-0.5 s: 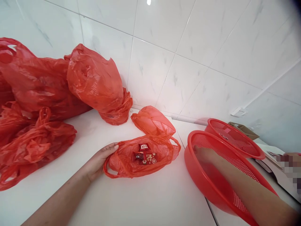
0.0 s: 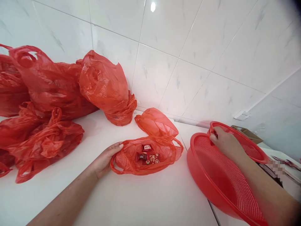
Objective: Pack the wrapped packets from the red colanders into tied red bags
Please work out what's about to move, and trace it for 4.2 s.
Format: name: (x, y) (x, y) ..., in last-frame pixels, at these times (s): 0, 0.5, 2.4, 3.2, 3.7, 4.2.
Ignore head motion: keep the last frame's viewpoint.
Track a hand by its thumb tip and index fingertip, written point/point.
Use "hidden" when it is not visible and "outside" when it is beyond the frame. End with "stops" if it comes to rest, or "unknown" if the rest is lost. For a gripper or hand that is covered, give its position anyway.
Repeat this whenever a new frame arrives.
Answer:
red plastic bag: (146, 156) (142, 157) (156, 143) (148, 150) (149, 155) (151, 164)
left hand: (125, 144)/(132, 142) (123, 146)/(130, 144) (149, 146)/(148, 128) (137, 137)/(139, 136) (142, 141)/(144, 142) (152, 153)/(149, 144)
right hand: (211, 135)/(212, 136) (160, 151)/(151, 144) unknown

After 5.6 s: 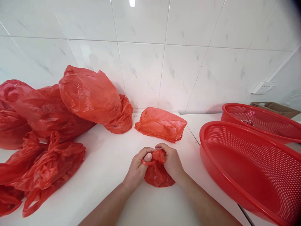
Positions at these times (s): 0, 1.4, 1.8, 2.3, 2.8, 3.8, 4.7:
red plastic bag: (158, 169) (157, 166) (153, 168) (94, 136) (47, 150) hidden hidden
bunch of small tied red bags: (39, 171) (39, 171) (39, 171) (39, 171) (39, 171) (29, 179) (48, 188)
left hand: (152, 152)/(157, 153) (161, 180)/(157, 146) (155, 162)/(154, 152) (85, 130)/(83, 126) (59, 149)/(38, 141) (55, 178)/(46, 170) (53, 196)/(42, 173)
right hand: (159, 154)/(155, 150) (156, 162)/(154, 150) (153, 160)/(150, 158) (163, 145)/(162, 136) (164, 146)/(166, 136) (165, 146)/(165, 141) (164, 146)/(165, 142)

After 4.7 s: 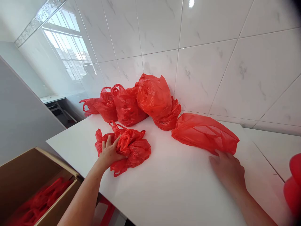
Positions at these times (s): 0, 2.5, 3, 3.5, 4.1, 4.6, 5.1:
red plastic bag: (206, 133) (206, 133) (206, 133) (199, 133) (198, 144) (210, 156) (208, 172)
bunch of small tied red bags: (125, 148) hidden (31, 209) (31, 209) hidden hidden hidden

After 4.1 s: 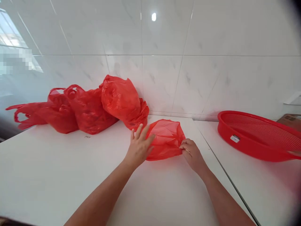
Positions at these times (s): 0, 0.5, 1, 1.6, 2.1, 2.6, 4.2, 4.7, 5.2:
red plastic bag: (164, 139) (169, 148) (170, 162) (163, 154) (162, 156) (164, 154) (166, 155) (166, 155) (168, 153)
left hand: (150, 145)/(154, 138) (156, 142)/(155, 136) (173, 166)/(183, 162) (148, 149)/(153, 140) (148, 143)/(148, 143) (148, 142)/(147, 141) stops
right hand: (185, 149)/(181, 153) (183, 144)/(178, 141) (171, 162)/(171, 145) (178, 154)/(178, 142) (176, 152)/(172, 147) (176, 151)/(171, 146) unknown

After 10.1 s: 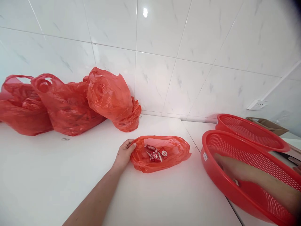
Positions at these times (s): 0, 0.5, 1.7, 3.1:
red plastic bag: (160, 153) (160, 153) (157, 154) (164, 141)
handful of red and white wrapped packets: (235, 181) hidden (152, 152) hidden
left hand: (136, 143)/(137, 143) (136, 143)/(137, 143) (141, 149)/(138, 139) (121, 109)/(115, 96)

